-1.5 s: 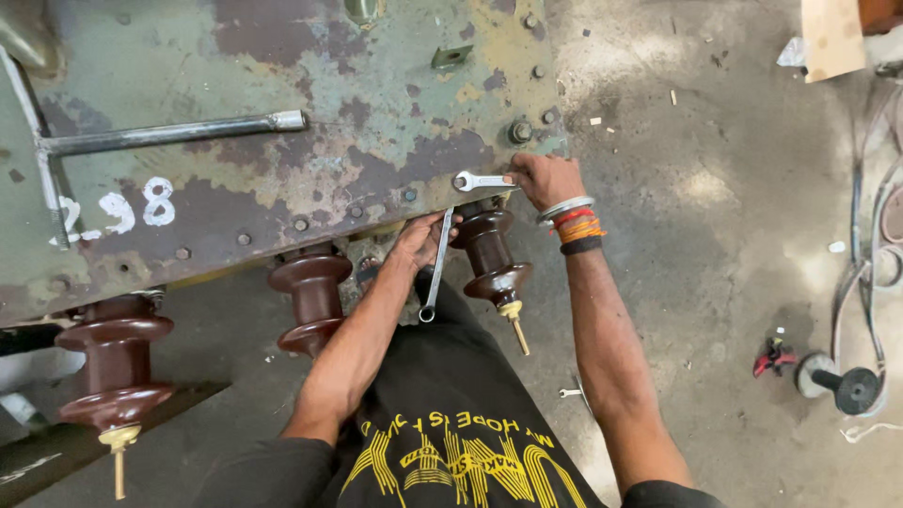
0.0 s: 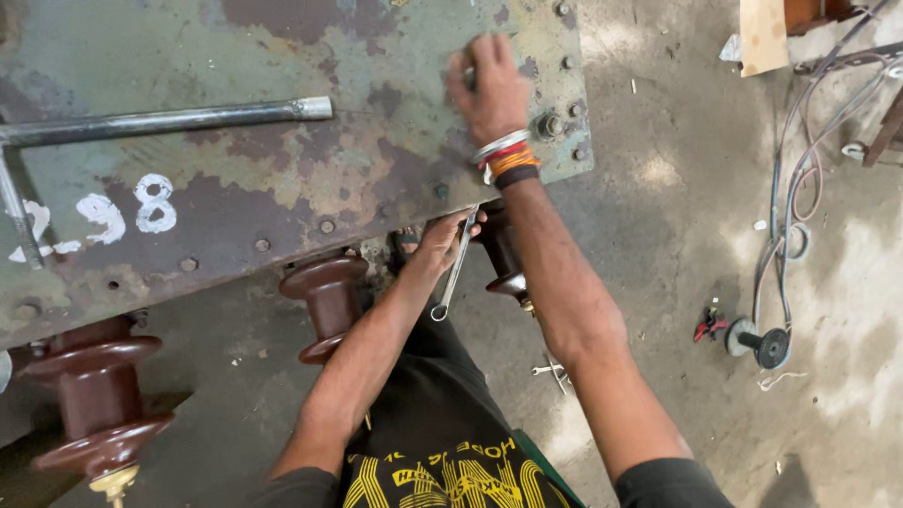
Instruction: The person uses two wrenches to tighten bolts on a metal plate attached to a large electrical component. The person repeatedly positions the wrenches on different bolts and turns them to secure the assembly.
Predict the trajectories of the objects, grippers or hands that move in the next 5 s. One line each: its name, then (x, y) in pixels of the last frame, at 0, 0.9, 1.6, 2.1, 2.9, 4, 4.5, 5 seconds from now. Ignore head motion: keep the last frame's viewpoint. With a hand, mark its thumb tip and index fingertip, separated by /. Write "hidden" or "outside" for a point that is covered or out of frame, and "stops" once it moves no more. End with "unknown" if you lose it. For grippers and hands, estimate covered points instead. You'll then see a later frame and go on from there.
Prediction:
silver open-end wrench: hidden (446, 190) (495, 228) (519, 135) (441, 192) (451, 211) (550, 163) (455, 213)
slim ring-end wrench: (457, 260) (459, 285) (462, 270) (461, 265) (451, 298) (471, 238) (464, 266) (468, 242)
left hand: (473, 204)/(473, 199) (450, 222)/(467, 209) (473, 213)/(475, 208) (473, 209)/(475, 204) (438, 210)/(464, 204) (437, 227)/(470, 208) (476, 209)/(479, 207) (446, 222)/(471, 212)
right hand: (452, 57)/(470, 57) (386, 199)/(404, 179) (478, 276)/(492, 236) (530, 57)/(548, 59) (393, 221)/(417, 190) (403, 252)/(418, 221) (597, 109)/(607, 109) (401, 262)/(410, 226)

